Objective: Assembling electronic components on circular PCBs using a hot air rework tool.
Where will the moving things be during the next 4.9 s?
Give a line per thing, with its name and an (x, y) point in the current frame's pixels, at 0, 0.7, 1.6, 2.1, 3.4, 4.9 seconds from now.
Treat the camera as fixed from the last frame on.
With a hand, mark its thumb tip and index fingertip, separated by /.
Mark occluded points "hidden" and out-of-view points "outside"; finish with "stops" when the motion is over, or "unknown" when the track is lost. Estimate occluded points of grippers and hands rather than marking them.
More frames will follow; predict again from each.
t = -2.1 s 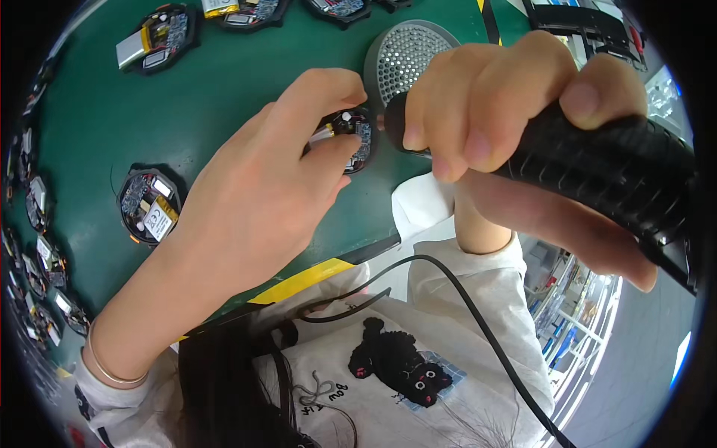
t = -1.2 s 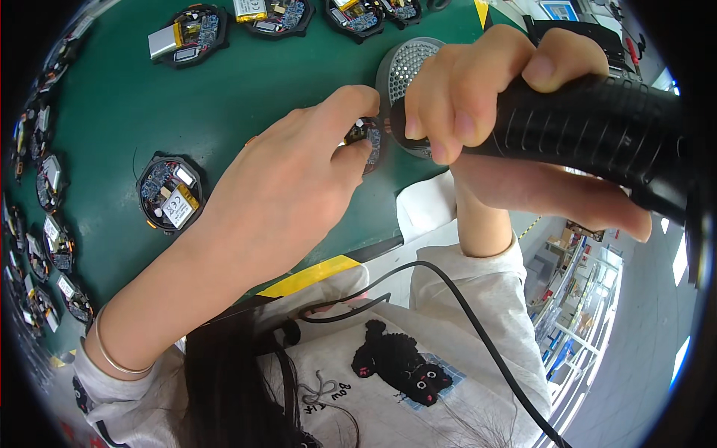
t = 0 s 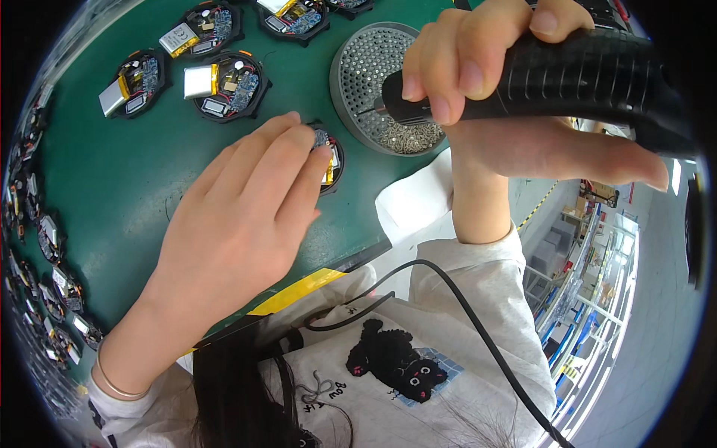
black electric screwdriver: (538, 78) (533, 119) (530, 131) (528, 133) (506, 134) (535, 223)
round black PCB module with battery: (309, 159) (309, 158) (329, 155) (328, 157) (316, 166) (335, 218)
left hand: (291, 214)/(324, 155) (292, 209)/(314, 154) (314, 199)/(333, 148) (308, 208)/(332, 153) (299, 211)/(320, 162) (325, 255)/(346, 219)
right hand: (643, 199)/(617, 58) (642, 257)/(629, 86) (621, 271)/(630, 85) (624, 276)/(628, 85) (629, 243)/(596, 97) (618, 325)/(618, 270)

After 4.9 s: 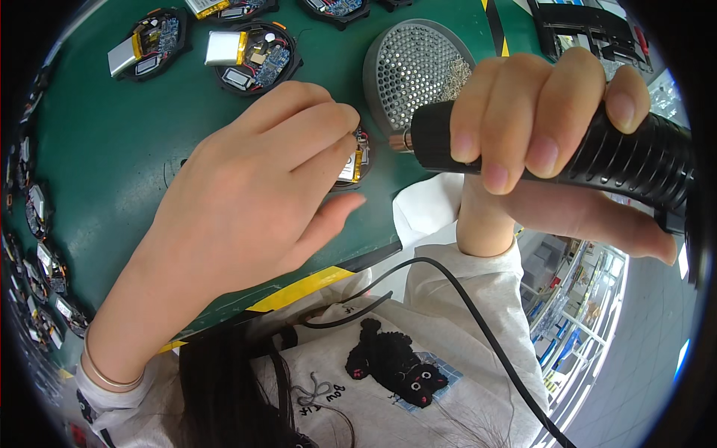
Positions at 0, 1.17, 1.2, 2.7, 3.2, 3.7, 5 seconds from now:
black electric screwdriver: (549, 143) (521, 81) (516, 79) (538, 142) (543, 96) (543, 131) (528, 171)
round black PCB module with battery: (336, 153) (296, 126) (292, 126) (315, 130) (308, 146) (308, 146) (317, 144)
left hand: (320, 194)/(349, 148) (292, 133)/(301, 115) (291, 133)/(301, 116) (305, 186)/(326, 131) (307, 163)/(311, 143) (306, 179)/(297, 157) (310, 196)/(323, 131)
right hand: (637, 279)/(640, 128) (666, 212)/(594, 12) (665, 211)/(595, 13) unknown

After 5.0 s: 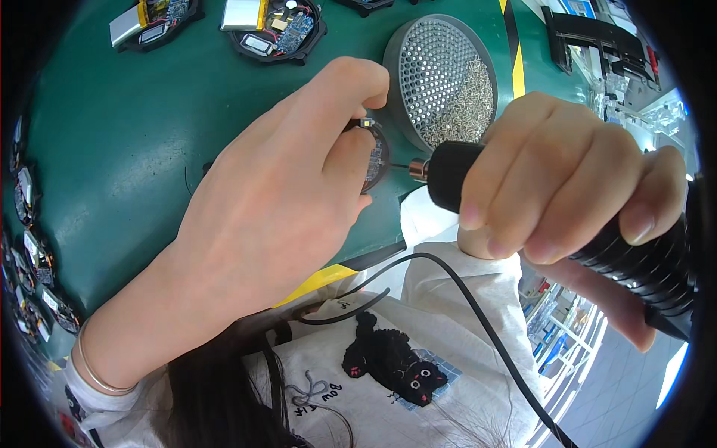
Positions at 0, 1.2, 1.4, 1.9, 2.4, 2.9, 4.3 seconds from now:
black electric screwdriver: (560, 213) (583, 128) (576, 123) (576, 116) (570, 160) (567, 171) (551, 205)
round black PCB module with battery: (356, 155) (340, 147) (338, 144) (341, 144) (352, 139) (352, 139) (368, 159)
left hand: (341, 204)/(368, 144) (327, 192)/(356, 139) (326, 189)/(348, 135) (333, 190)/(354, 130) (346, 163)/(357, 148) (350, 178)/(370, 151) (356, 178)/(377, 134)
right hand: (606, 358)/(637, 252) (634, 276)/(641, 139) (637, 258)/(629, 88) (633, 245)/(598, 52) (662, 250)/(653, 167) (657, 274)/(661, 190) (609, 350)/(626, 249)

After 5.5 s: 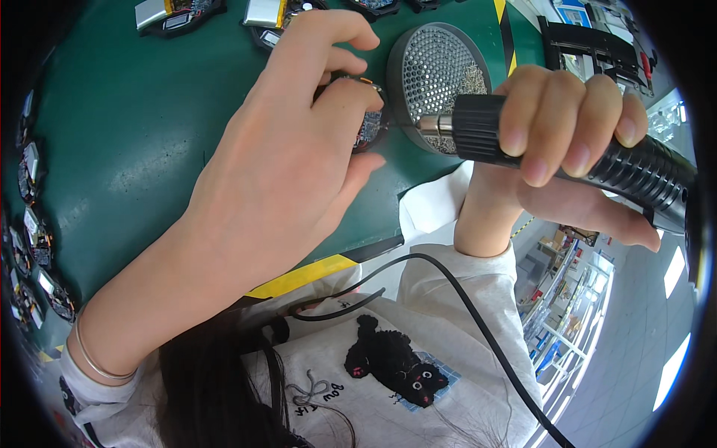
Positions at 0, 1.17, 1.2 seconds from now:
round black PCB module with battery: (354, 114) (327, 34) (327, 34)
left hand: (356, 153)/(377, 109) (274, 116)/(313, 2) (215, 126)/outside

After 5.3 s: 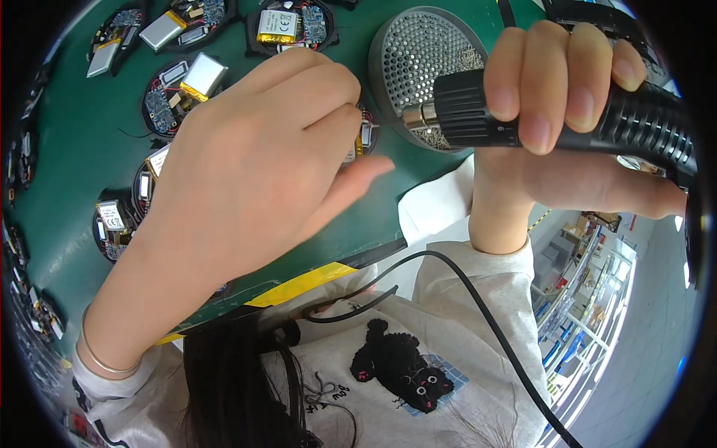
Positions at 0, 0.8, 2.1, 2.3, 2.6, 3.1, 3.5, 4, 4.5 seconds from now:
black electric screwdriver: (560, 114) (567, 119) (553, 139) (574, 111) (571, 129) (573, 137) (584, 145) (568, 167) (566, 121)
left hand: (329, 162)/(345, 126) (335, 131)/(350, 121) (326, 187)/(349, 134) (322, 176)/(358, 132) (335, 167)/(359, 145) (340, 169)/(355, 143) (329, 171)/(331, 156) (340, 179)/(339, 162) (366, 146)/(396, 76)
right hand: (658, 245)/(640, 95) (665, 242)/(645, 103) (641, 306)/(632, 138) (672, 217)/(633, 85) (675, 233)/(640, 111) (674, 242)/(649, 130) (679, 241)/(656, 164) (668, 285)/(661, 189) (656, 294)/(660, 118)

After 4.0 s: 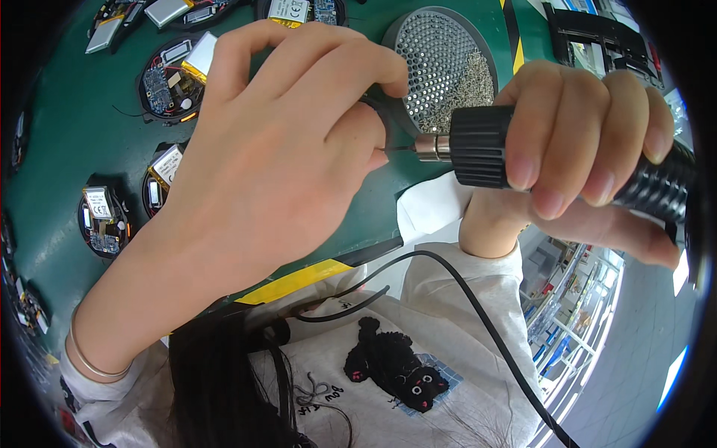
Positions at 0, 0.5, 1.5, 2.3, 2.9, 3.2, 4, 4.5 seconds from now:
black electric screwdriver: (571, 159) (571, 116) (562, 92) (571, 85) (573, 117) (582, 110) (580, 101) (595, 78)
round black PCB module with battery: hidden hidden (359, 82) (358, 107) (373, 103) (388, 103) (391, 102) outside
left hand: (353, 162)/(355, 142) (378, 131)/(416, 64) (374, 126)/(405, 50) (334, 147)/(377, 71) (339, 142)/(394, 66) (360, 144)/(418, 75) (367, 142)/(418, 73) (288, 33)/outside
right hand: (664, 271)/(658, 173) (655, 277)/(656, 110) (648, 247)/(624, 65) (654, 234)/(624, 54) (646, 281)/(630, 90) (664, 277)/(663, 101) (660, 273)/(641, 67) (667, 209)/(653, 83)

